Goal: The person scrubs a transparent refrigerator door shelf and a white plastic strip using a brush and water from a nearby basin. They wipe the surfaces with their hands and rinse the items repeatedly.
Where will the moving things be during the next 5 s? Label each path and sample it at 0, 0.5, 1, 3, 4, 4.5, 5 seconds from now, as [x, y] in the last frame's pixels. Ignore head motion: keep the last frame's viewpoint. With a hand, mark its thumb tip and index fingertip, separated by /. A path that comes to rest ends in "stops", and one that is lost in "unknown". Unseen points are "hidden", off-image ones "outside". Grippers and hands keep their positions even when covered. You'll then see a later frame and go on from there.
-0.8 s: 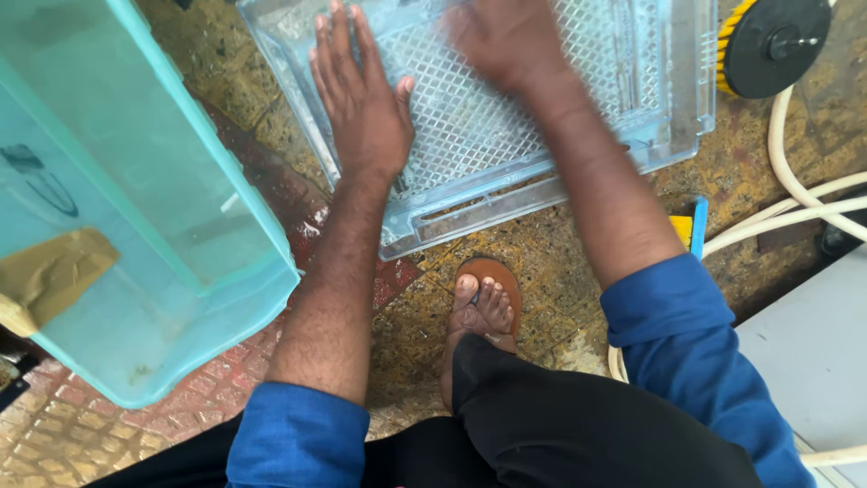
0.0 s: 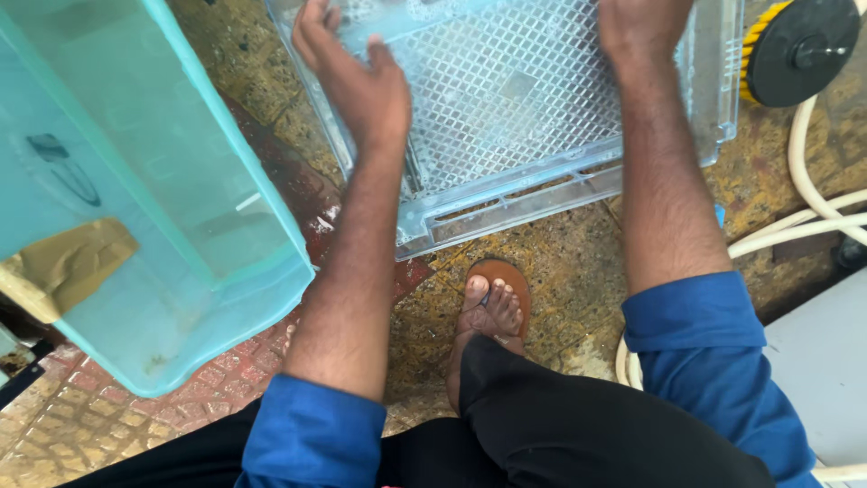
left hand: [399, 35]/outside [395, 119]/[350, 62] [363, 177]/[288, 134] [433, 95]/[350, 37] [460, 213]/[414, 168] [300, 188]/[324, 148] [369, 187]/[317, 135]

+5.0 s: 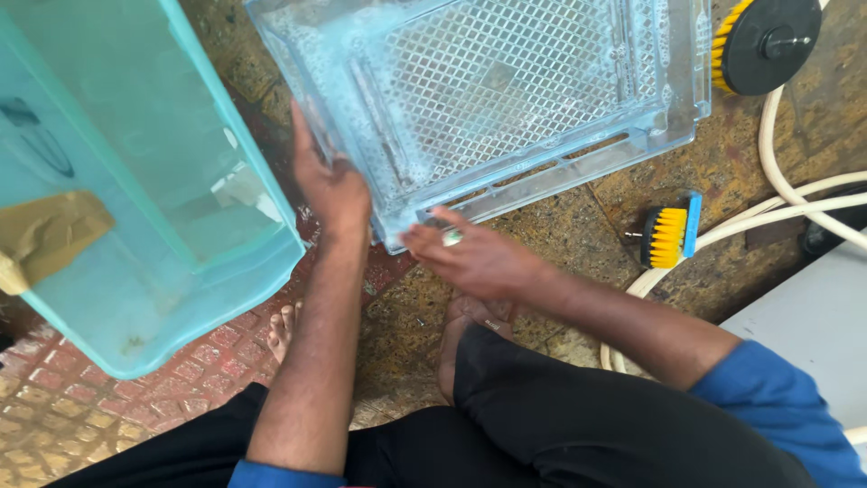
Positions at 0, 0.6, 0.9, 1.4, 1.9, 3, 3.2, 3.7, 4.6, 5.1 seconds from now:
small round yellow-bristled brush: [664, 237] [664, 237] [664, 237] [664, 237] [670, 223] [677, 218] stops
left hand: [342, 151]/[288, 93] [398, 181]/[415, 119] [394, 179]/[414, 124] [427, 172]/[437, 155] [425, 200]/[411, 207] [444, 180]/[433, 119] [428, 166]/[416, 103] [399, 168]/[373, 97] [435, 141]/[401, 161] [540, 223]/[574, 182]
right hand: [464, 264]/[405, 248] [476, 242]/[463, 205] [521, 230]/[512, 196] [410, 270]/[413, 226] [560, 125]/[573, 139] [494, 253]/[487, 216] [490, 256]/[484, 216] [445, 271]/[436, 239] [521, 215]/[506, 198] [635, 213]/[612, 183]

